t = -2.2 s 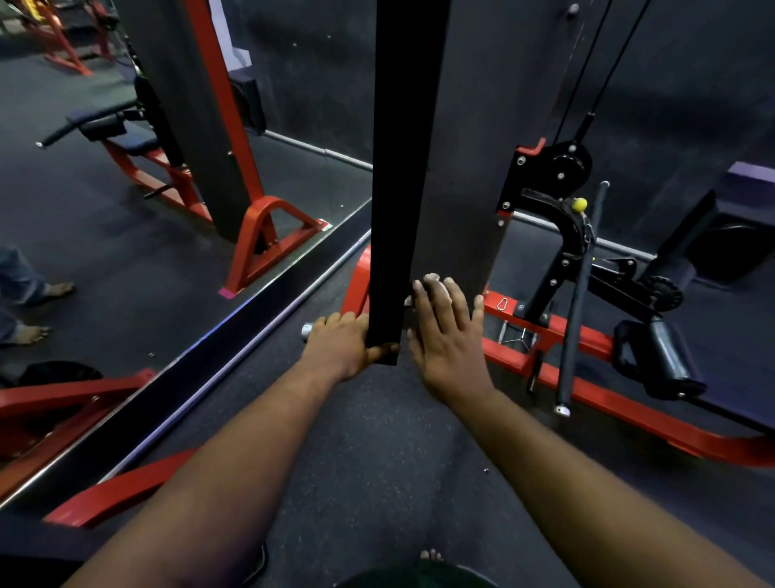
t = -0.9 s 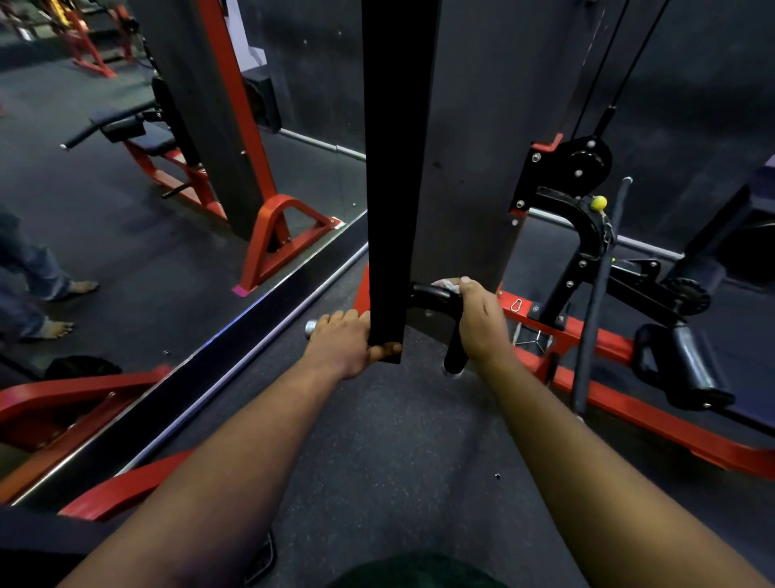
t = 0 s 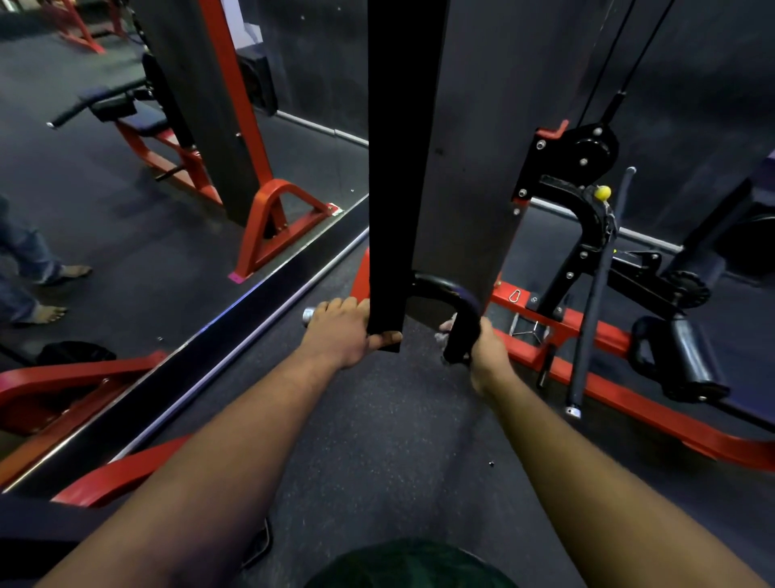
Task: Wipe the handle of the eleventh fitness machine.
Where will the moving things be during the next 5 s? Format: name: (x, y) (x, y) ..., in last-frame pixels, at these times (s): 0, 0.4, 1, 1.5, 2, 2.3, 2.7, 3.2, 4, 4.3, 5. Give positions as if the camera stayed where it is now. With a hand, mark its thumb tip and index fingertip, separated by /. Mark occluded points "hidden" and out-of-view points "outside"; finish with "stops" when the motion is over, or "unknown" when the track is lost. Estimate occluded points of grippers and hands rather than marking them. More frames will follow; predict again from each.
small white wipe: (443, 333) (477, 289) (418, 267) (418, 263) (436, 269) (428, 270) (419, 270) (465, 297) (448, 318) (445, 332) (447, 316)
left hand: (398, 334)/(371, 315) (399, 335)/(372, 310) (365, 356)/(364, 326) (364, 336)/(363, 323) (370, 326)/(362, 324) (361, 310)/(363, 323) (362, 317)/(363, 323) stops
right hand: (465, 313)/(444, 330) (482, 294)/(461, 287) (430, 267)/(421, 276) (427, 293)/(424, 261) (442, 286)/(437, 270) (422, 295)/(425, 250) (424, 281)/(419, 259) (462, 317)/(466, 286) (472, 303)/(450, 310) (468, 329)/(442, 334) (479, 300)/(455, 312)

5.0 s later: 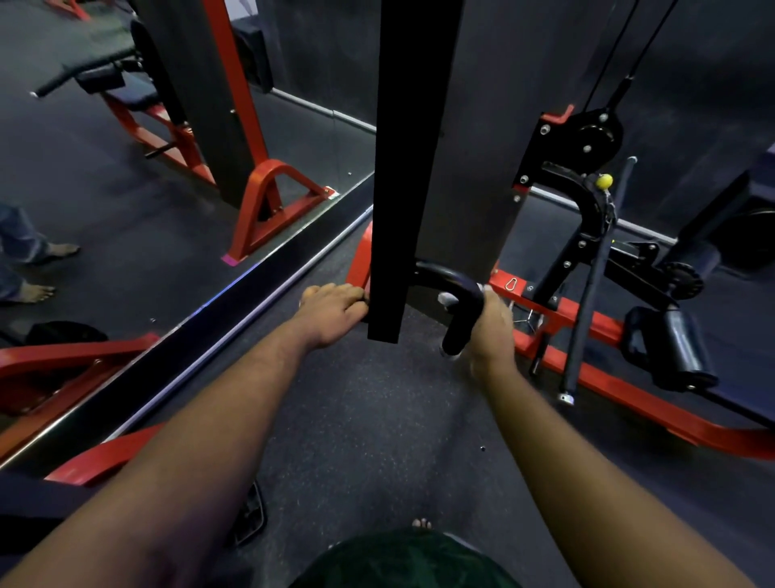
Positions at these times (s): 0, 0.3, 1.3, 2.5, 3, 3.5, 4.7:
small white wipe: (448, 299) (421, 263) (470, 336) (365, 357) (304, 307) (303, 310) (345, 326)
left hand: (363, 301)/(368, 302) (364, 300)/(367, 303) (363, 299)/(362, 307) (314, 311)/(316, 287) (307, 318)/(311, 297) (303, 317)/(310, 305) (302, 311)/(312, 291)
right hand: (481, 284)/(456, 296) (427, 269)/(426, 245) (462, 337)/(467, 320) (380, 374)/(380, 368) (321, 313)/(320, 306) (324, 308)/(322, 307) (333, 332)/(341, 324)

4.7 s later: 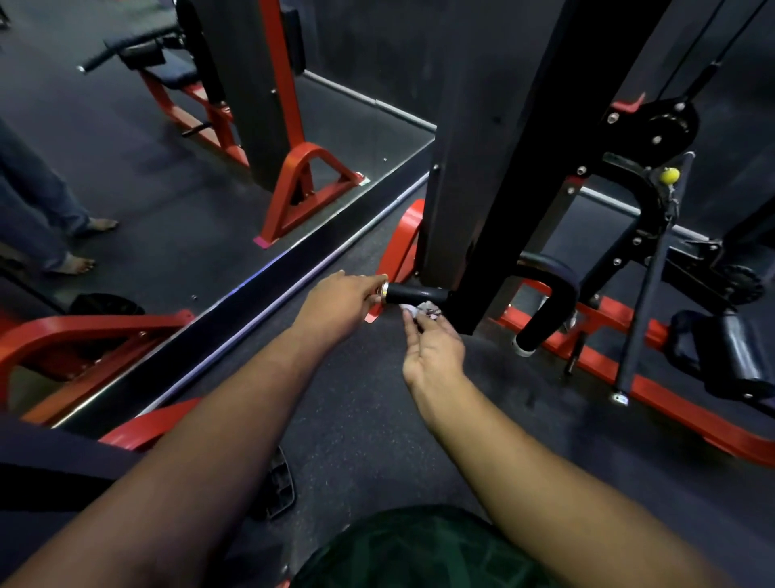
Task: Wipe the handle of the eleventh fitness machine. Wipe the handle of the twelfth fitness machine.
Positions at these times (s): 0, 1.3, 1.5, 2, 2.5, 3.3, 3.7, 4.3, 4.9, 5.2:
small white wipe: (423, 310) (436, 363) (507, 409) (659, 406) (697, 339) (658, 243) (650, 256) (655, 239) (649, 260) (655, 244)
long black cable pull bar: (656, 267) (656, 267) (656, 267) (656, 267) (656, 267) (674, 228) stops
left hand: (377, 293)/(385, 274) (394, 346)/(367, 295) (451, 405)/(424, 363) (643, 428)/(609, 395) (664, 348)/(637, 323) (659, 301)/(626, 289) (651, 305)/(632, 308) stops
right hand: (409, 316)/(420, 308) (454, 379)/(441, 372) (530, 416)/(503, 409) (682, 424)/(668, 410) (713, 352)/(707, 338) (675, 252)/(662, 244) (663, 265)/(650, 257) (680, 246)/(661, 245) (675, 272)/(648, 262) (680, 256)/(658, 246)

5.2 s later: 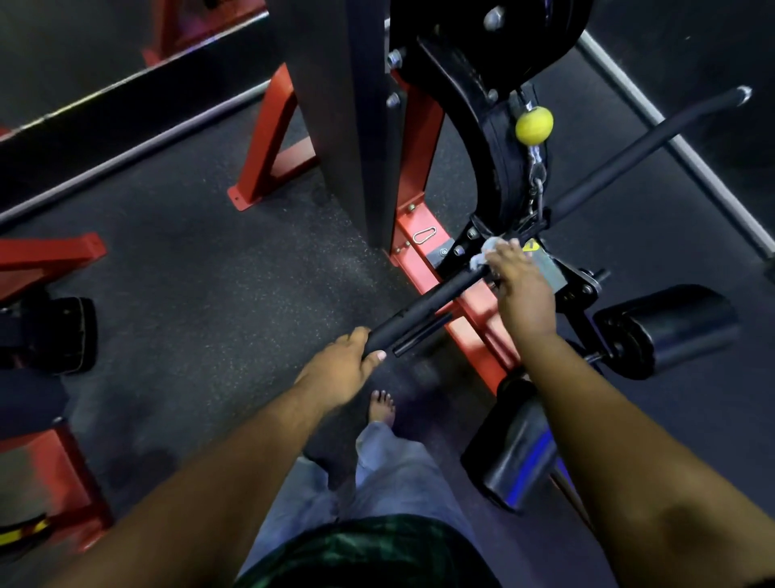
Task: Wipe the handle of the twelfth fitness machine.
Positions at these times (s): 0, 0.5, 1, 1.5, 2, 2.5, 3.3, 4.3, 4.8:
small white wipe: (486, 252) (456, 269) (458, 268) (484, 285) (457, 286) (474, 279) (442, 291) (407, 320) (425, 318)
long black cable pull bar: (527, 232) (525, 232) (526, 232) (527, 233) (526, 235) (523, 232) (519, 236) (507, 246) (507, 246)
left hand: (380, 352)/(366, 337) (380, 352)/(367, 341) (379, 352)/(366, 341) (380, 352)/(367, 337) (379, 352)/(366, 336) (366, 361)/(354, 355) (347, 372)/(339, 370) (320, 402)/(310, 403) (318, 401)/(307, 404)
right hand: (510, 287)/(489, 257) (472, 286)/(467, 262) (430, 285)/(466, 279) (470, 261)/(452, 274) (502, 258)/(456, 264) (453, 292)/(460, 280) (383, 333)/(399, 304) (348, 371)/(372, 323) (378, 325)/(404, 300)

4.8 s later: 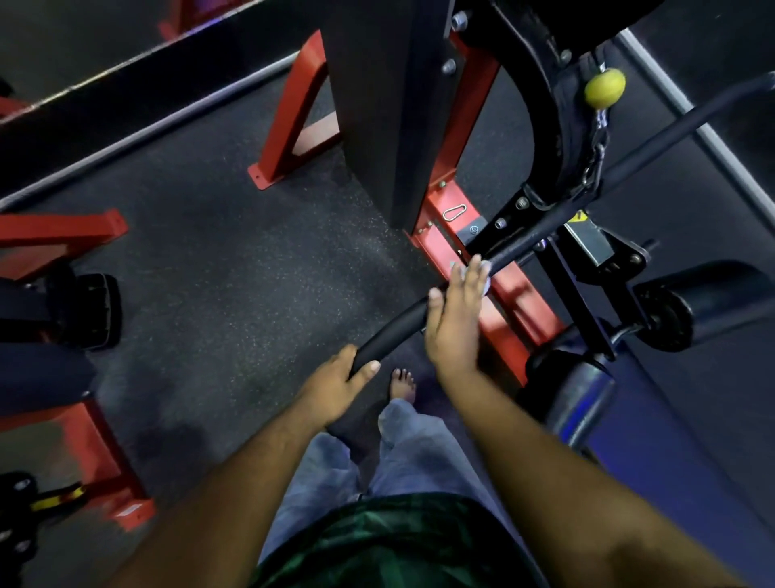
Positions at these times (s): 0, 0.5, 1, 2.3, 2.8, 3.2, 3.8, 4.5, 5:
small white wipe: (482, 282) (426, 294) (389, 319) (362, 362) (338, 380) (340, 372) (341, 360) (318, 377) (302, 389)
long black cable pull bar: (564, 212) (562, 215) (545, 228) (533, 236) (534, 237) (533, 236) (531, 241) (534, 237) (526, 239)
left hand: (376, 362)/(362, 367) (374, 362)/(360, 364) (332, 394)/(317, 403) (315, 413)/(304, 412) (310, 437)/(303, 413) (298, 432)/(297, 411) (299, 436)/(299, 412) (303, 433)/(297, 412) (303, 435)/(292, 385)
right hand: (436, 288)/(459, 266) (437, 273)/(436, 280) (428, 298)/(404, 307) (369, 354)/(357, 339) (335, 374)/(339, 360) (378, 347)/(377, 318) (353, 368)/(353, 340) (299, 406)/(309, 398) (300, 433)/(287, 410)

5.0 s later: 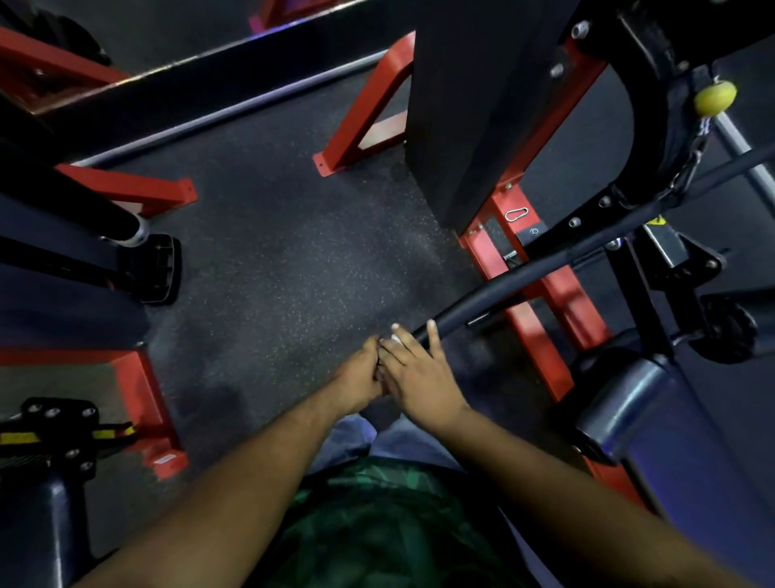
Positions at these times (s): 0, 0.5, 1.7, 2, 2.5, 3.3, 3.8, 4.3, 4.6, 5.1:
small white wipe: (395, 339) (393, 351) (413, 323) (419, 316) (454, 324) (461, 295) (501, 272) (563, 272) (583, 251) (546, 257)
long black cable pull bar: (630, 222) (633, 223) (621, 238) (619, 235) (640, 228) (656, 220) (659, 217) stops
left hand: (390, 382)/(380, 338) (387, 382)/(390, 357) (390, 356)/(388, 347) (388, 355)/(378, 317) (388, 359)/(389, 340) (425, 357)/(414, 310) (440, 333)/(417, 338) stops
right hand: (389, 378)/(380, 356) (404, 381)/(386, 351) (458, 304)/(440, 309) (470, 301)/(429, 311) (507, 278)/(456, 291) (497, 272)/(469, 287) (544, 252)/(508, 262) (551, 263)/(546, 264) (582, 256)/(581, 243) (542, 271)/(546, 243)

